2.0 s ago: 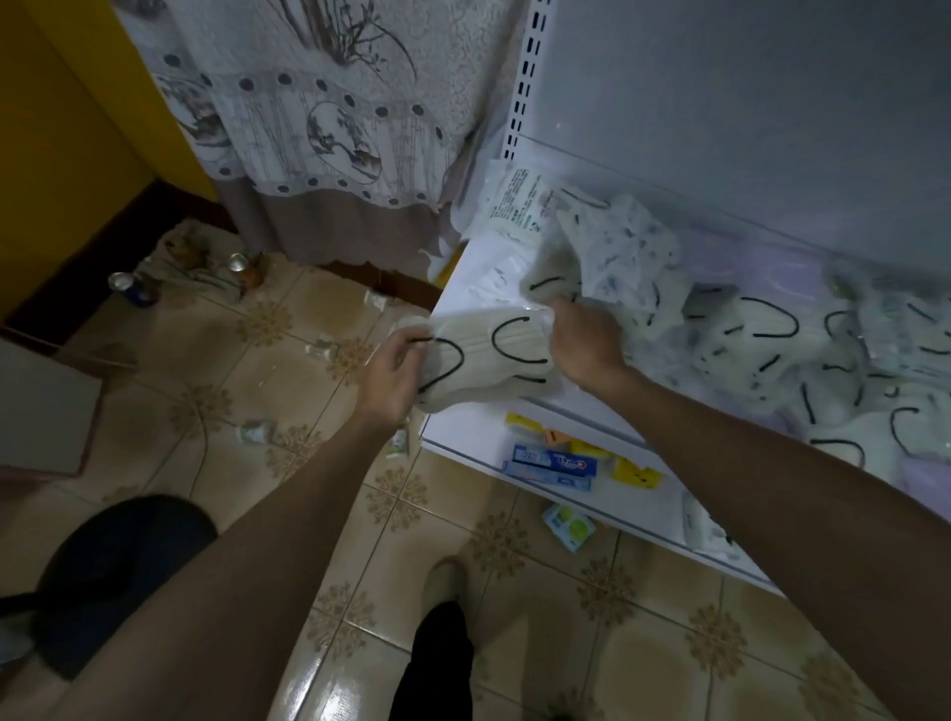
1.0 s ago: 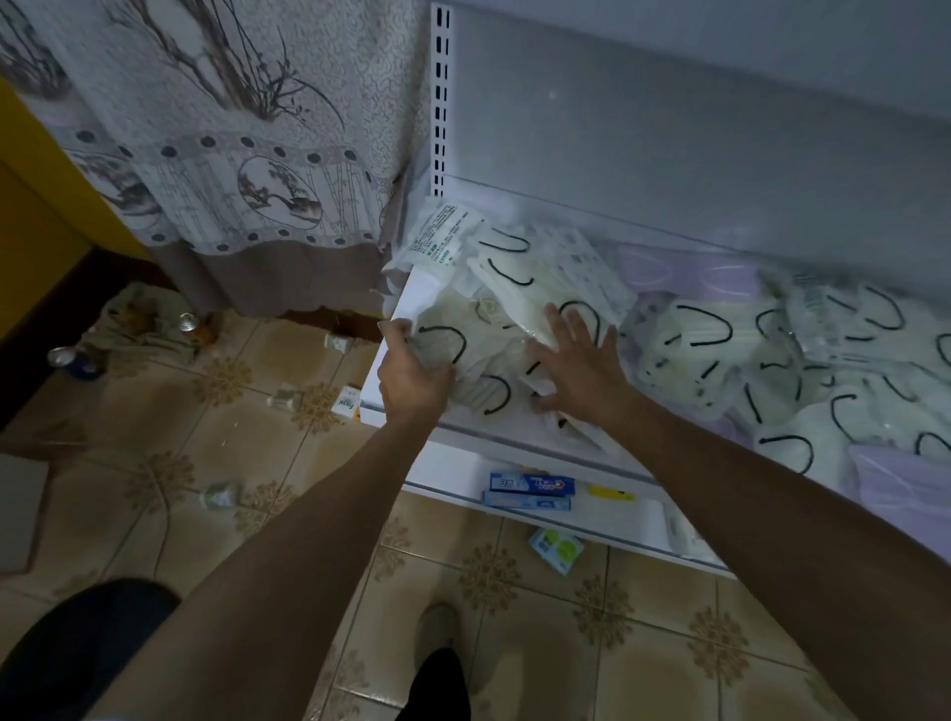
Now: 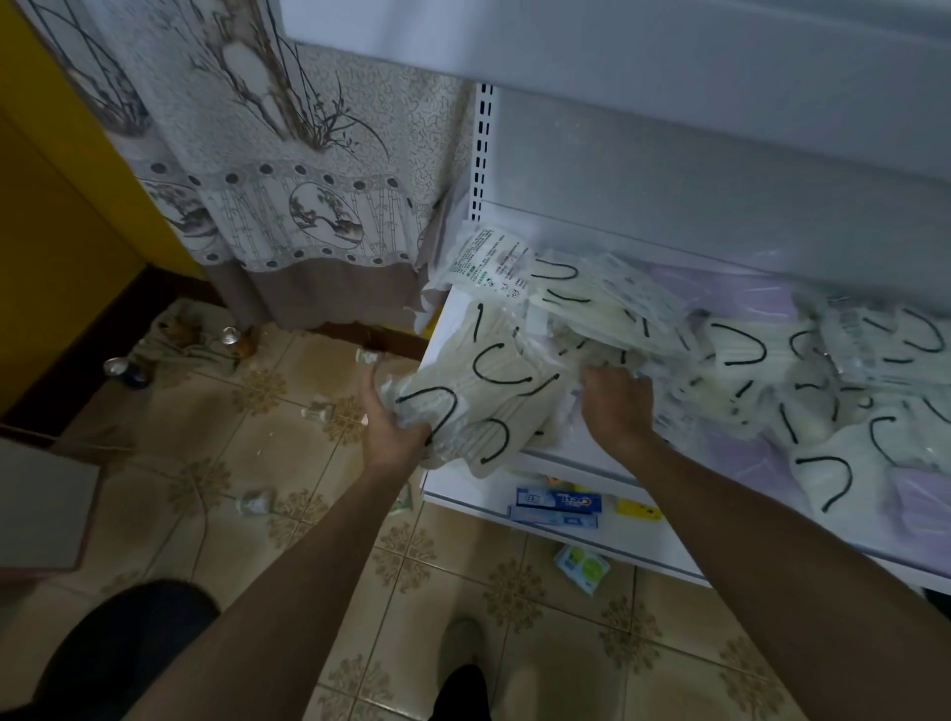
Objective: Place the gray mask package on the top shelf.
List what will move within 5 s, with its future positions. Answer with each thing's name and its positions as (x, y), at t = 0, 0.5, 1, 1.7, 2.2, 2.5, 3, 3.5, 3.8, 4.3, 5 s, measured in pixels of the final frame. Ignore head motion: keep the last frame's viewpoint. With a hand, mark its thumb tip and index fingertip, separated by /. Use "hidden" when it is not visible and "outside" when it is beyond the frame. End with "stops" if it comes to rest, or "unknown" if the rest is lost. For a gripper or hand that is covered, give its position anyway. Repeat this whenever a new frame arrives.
gray mask packages with black loops: (475, 389) (500, 374) (477, 426) hidden hidden outside outside outside outside outside outside
left hand: (425, 426)/(375, 363) (454, 404)/(390, 377) (465, 446)/(441, 446) unknown
right hand: (592, 382)/(588, 378) (476, 418)/(461, 416) (513, 458)/(502, 416) unknown

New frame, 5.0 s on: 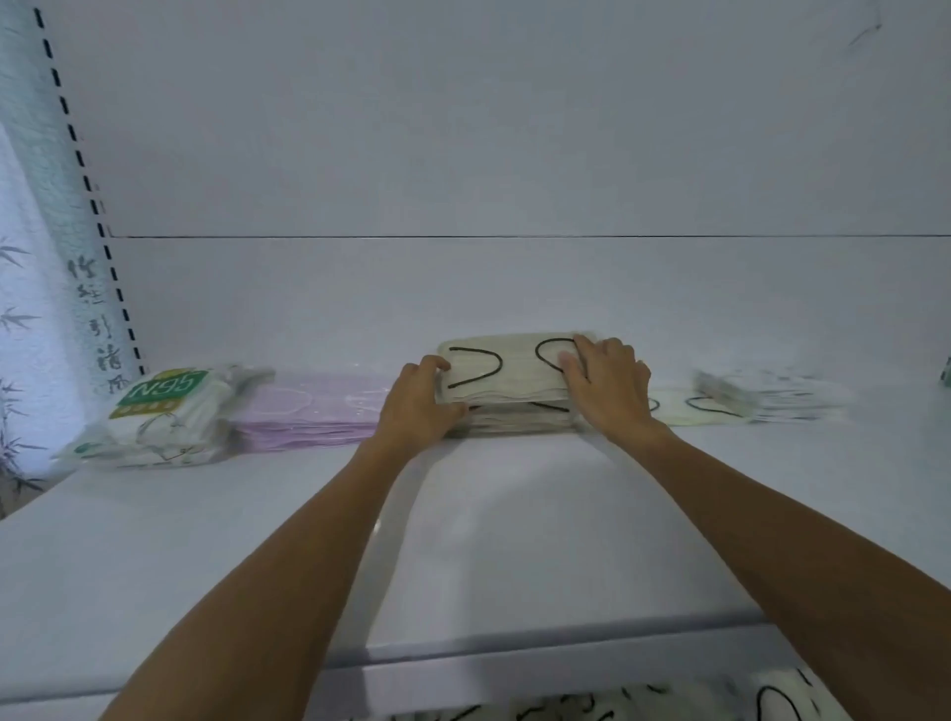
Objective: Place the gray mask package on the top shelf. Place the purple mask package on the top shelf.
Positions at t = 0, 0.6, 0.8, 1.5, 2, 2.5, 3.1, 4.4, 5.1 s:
gray mask packages with black loops: (513, 372) (511, 395) (512, 400) (516, 392) (530, 410) stops
left hand: (468, 404)/(448, 365) (486, 428)/(450, 397) (488, 427)/(446, 397) (481, 417)/(464, 412) (436, 458)/(431, 441) (301, 696)/(292, 678) outside outside outside
right hand: (566, 353)/(577, 338) (553, 392)/(555, 387) (546, 391)/(557, 389) (512, 425)/(520, 392) (506, 398)/(495, 369) (466, 577)/(458, 541) outside outside outside

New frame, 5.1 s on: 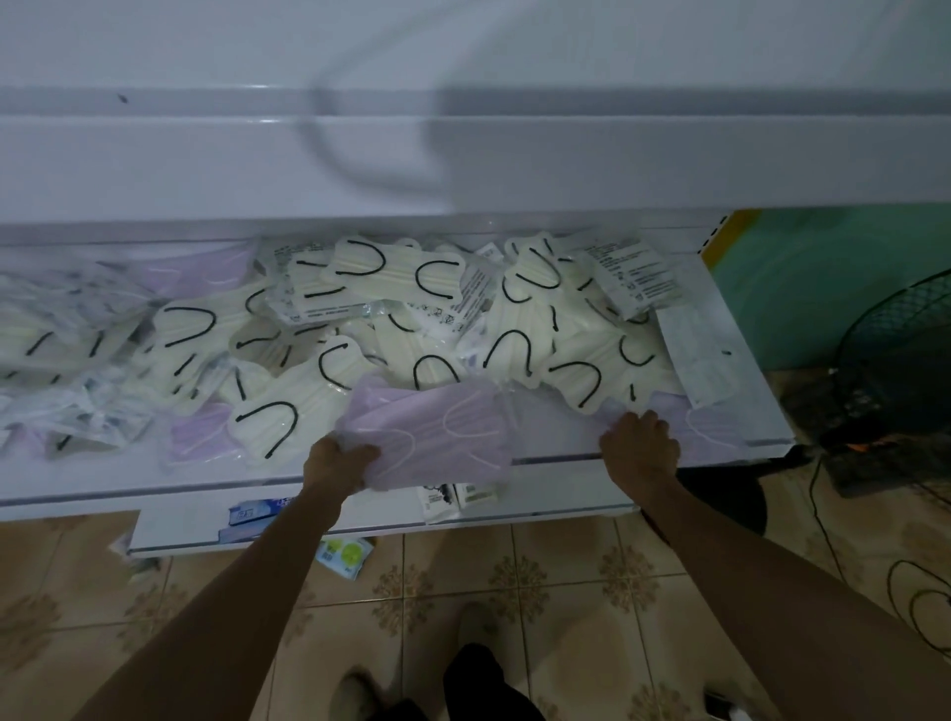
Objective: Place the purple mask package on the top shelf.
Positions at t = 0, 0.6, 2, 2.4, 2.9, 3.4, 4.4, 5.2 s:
purple mask packages: (428, 433) (339, 437) hidden hidden hidden hidden hidden hidden
single white mask packet with black loops: (606, 367) (459, 388) hidden hidden hidden hidden hidden hidden
left hand: (379, 450)/(362, 444) (375, 434)/(376, 428) unknown
right hand: (608, 428)/(628, 422) (363, 475)/(374, 429) outside unknown

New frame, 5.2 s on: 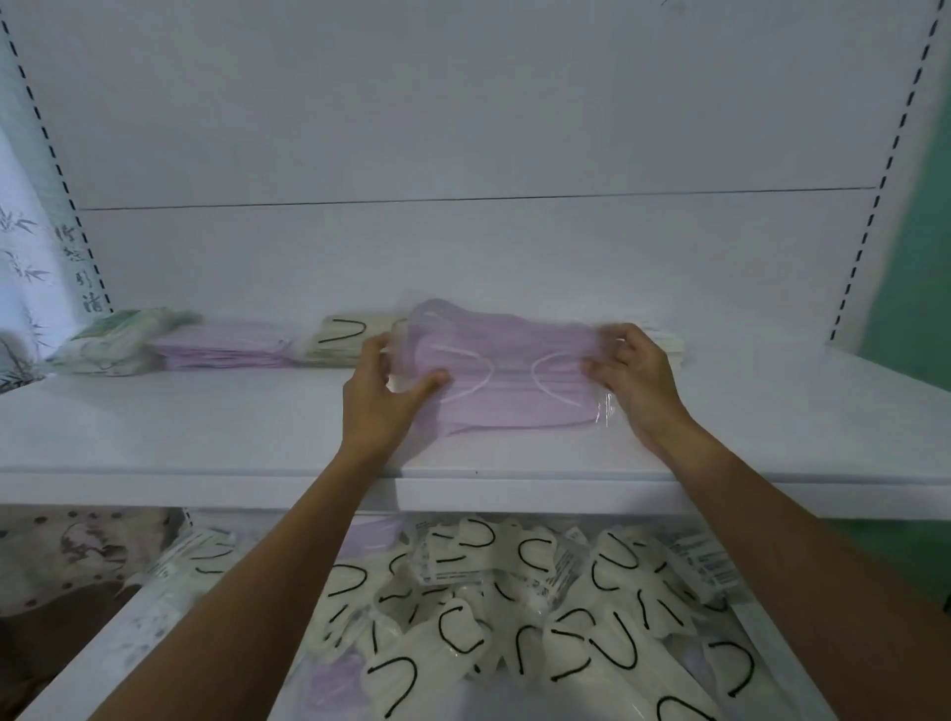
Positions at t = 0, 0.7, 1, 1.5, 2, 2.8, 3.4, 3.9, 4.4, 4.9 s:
purple mask packages: (505, 372) (495, 384) (504, 379) (505, 375) (494, 375) (283, 308) (288, 351) (281, 350) (261, 333) (261, 333)
left hand: (446, 373)/(402, 344) (446, 366)/(377, 303) (451, 403)/(400, 327) (433, 401)/(410, 362) (423, 385)/(398, 361) (150, 306)/(147, 298) (178, 328)/(187, 326) (186, 319)/(186, 292) (56, 417)/(67, 398) (134, 688)/(149, 660)
right hand: (578, 369)/(591, 338) (560, 387)/(578, 325) (572, 379)/(589, 350) (581, 381)/(572, 347) (569, 369)/(571, 368) (292, 285)/(308, 249) (267, 320)/(303, 330) (230, 302)/(252, 288) (184, 352)/(171, 315) (154, 660)/(144, 611)

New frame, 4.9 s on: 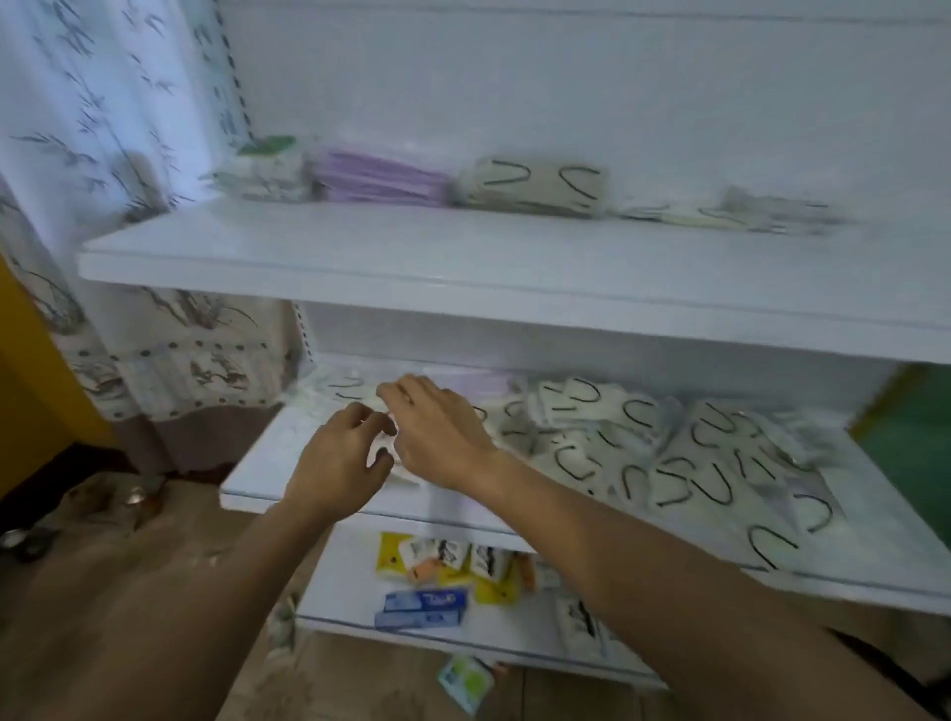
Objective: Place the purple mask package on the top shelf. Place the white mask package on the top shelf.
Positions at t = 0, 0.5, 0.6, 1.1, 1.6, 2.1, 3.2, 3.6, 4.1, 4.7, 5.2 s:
white mask packages with black loops: (706, 446) (706, 446) (706, 446) (706, 446) (700, 451) (682, 473) (661, 502) (663, 506) (668, 509) (607, 510) (533, 287)
left hand: (384, 454)/(386, 437) (500, 474)/(507, 461) (519, 487)/(525, 472) (599, 502)/(584, 489) (669, 502)/(634, 494) (666, 477)/(659, 496) (640, 508)/(618, 497) (654, 510)/(623, 501) (654, 498)/(619, 487) (581, 497)/(553, 470) (506, 258)/(466, 236)
right hand: (405, 433)/(387, 397) (620, 491)/(616, 453) (655, 507)/(654, 473) (746, 493)/(762, 449) (723, 496)/(733, 445) (716, 495)/(716, 461) (720, 511)/(724, 503) (699, 489)/(715, 464) (701, 503)/(710, 485) (659, 475)/(671, 448) (626, 245)/(641, 185)

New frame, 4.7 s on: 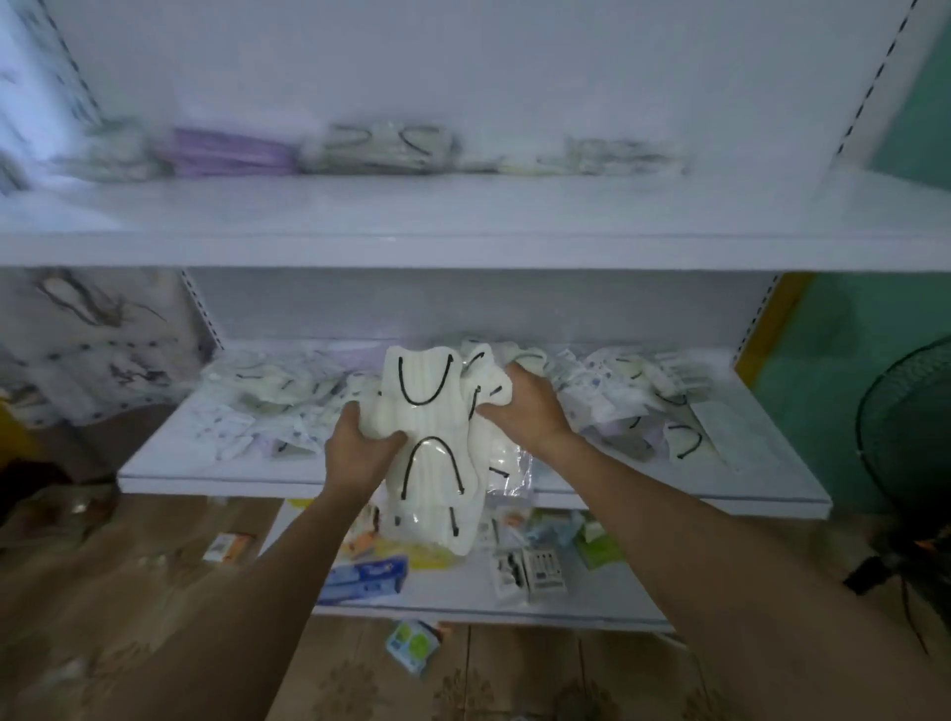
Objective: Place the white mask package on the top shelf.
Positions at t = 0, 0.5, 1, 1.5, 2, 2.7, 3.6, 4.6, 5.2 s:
white mask packages with black loops: (435, 443) (293, 233) (455, 34) (513, 156) (497, 140) (514, 170) (496, 168) (509, 173) (505, 173)
left hand: (401, 430)/(379, 409) (230, 201)/(193, 185) outside (497, 168)/(446, 110) (449, 161)/(418, 124) (445, 166)/(424, 132) (436, 165)/(406, 150) (442, 174)/(413, 139) (444, 186)/(425, 166)
right hand: (476, 406)/(495, 383) (344, 183)/(375, 133) (516, 14)/outside (565, 125)/(569, 132) (546, 100)/outside (575, 162)/(584, 140) (560, 162)/(579, 89) (583, 152)/(598, 95) (562, 162)/(571, 127)

